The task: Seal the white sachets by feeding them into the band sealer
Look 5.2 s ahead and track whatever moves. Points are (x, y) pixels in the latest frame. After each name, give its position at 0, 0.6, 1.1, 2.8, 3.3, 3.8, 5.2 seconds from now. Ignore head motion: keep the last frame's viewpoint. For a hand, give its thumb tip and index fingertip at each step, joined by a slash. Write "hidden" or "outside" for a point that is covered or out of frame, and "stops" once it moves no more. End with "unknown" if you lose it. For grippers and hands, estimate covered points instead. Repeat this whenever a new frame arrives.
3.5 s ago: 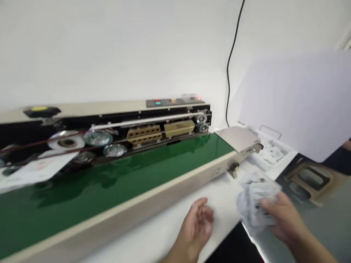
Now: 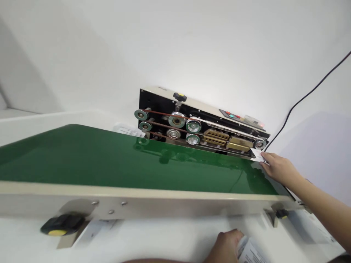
stack of white sachets: (250, 252) (250, 257) (250, 258) (253, 257) (249, 250) (246, 243) outside
white sachet: (258, 155) (246, 152) stops
white sachet: hidden hidden hidden (318, 187) (269, 158) (262, 157) (231, 150)
left hand: outside/(248, 255) (255, 260)/(250, 245) outside/(248, 246) (252, 256)/(245, 245) unknown
right hand: (262, 161)/(261, 154) (258, 252)/(260, 233) (261, 249)/(267, 261) (341, 207)/(345, 214) (280, 165)/(277, 167) (272, 163)/(270, 166) (259, 260)/(257, 258)

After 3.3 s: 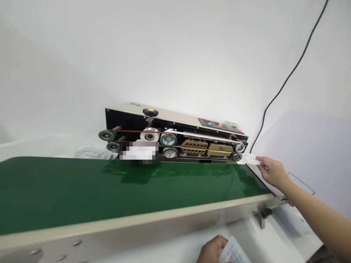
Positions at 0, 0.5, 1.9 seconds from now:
stack of white sachets: (239, 261) (235, 254) outside
white sachet: (250, 159) (244, 158) (213, 157)
right hand: (261, 164)/(259, 166) (253, 164)/(252, 167) outside

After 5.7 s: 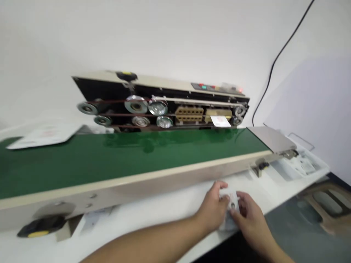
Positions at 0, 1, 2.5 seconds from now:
white sachet: (230, 207) (290, 169) hidden
left hand: (228, 200)/(228, 190) (236, 204)/(233, 194) (237, 205)/(231, 193)
right hand: (230, 210)/(231, 197) (284, 174)/(281, 168) unknown

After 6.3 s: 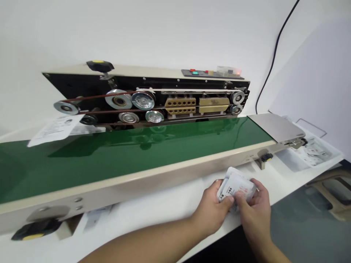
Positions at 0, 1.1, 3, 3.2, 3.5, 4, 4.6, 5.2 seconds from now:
stack of white sachets: (236, 187) (231, 191) hidden (235, 184) (234, 184) (236, 193) (237, 205) (233, 203)
white sachet: hidden hidden (233, 105) (228, 106) (224, 107) (2, 117) stops
right hand: (236, 190)/(251, 180) (244, 201)/(243, 204) (257, 109)/(258, 104) (250, 109)/(249, 105) (243, 111)/(243, 107) (254, 173)/(254, 165) (246, 193)/(250, 200) (311, 164)/(316, 177)

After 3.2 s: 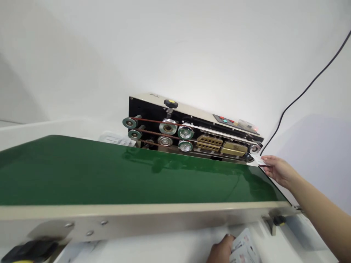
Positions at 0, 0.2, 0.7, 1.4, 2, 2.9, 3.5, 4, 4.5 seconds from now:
stack of white sachets: (245, 248) (245, 249) outside outside outside outside outside outside outside
white sachet: (257, 160) (254, 160) (140, 142) stops
white sachet: hidden hidden hidden hidden (341, 242) (263, 161) (255, 161) (245, 160) (245, 160)
left hand: outside/(237, 253) outside/(237, 254) outside/(245, 262) outside outside unknown
right hand: (263, 162)/(263, 158) (258, 162)/(258, 158) (276, 236)/(274, 226) outside (333, 241)/(341, 261) (262, 162)/(266, 163) (260, 163)/(261, 160) unknown

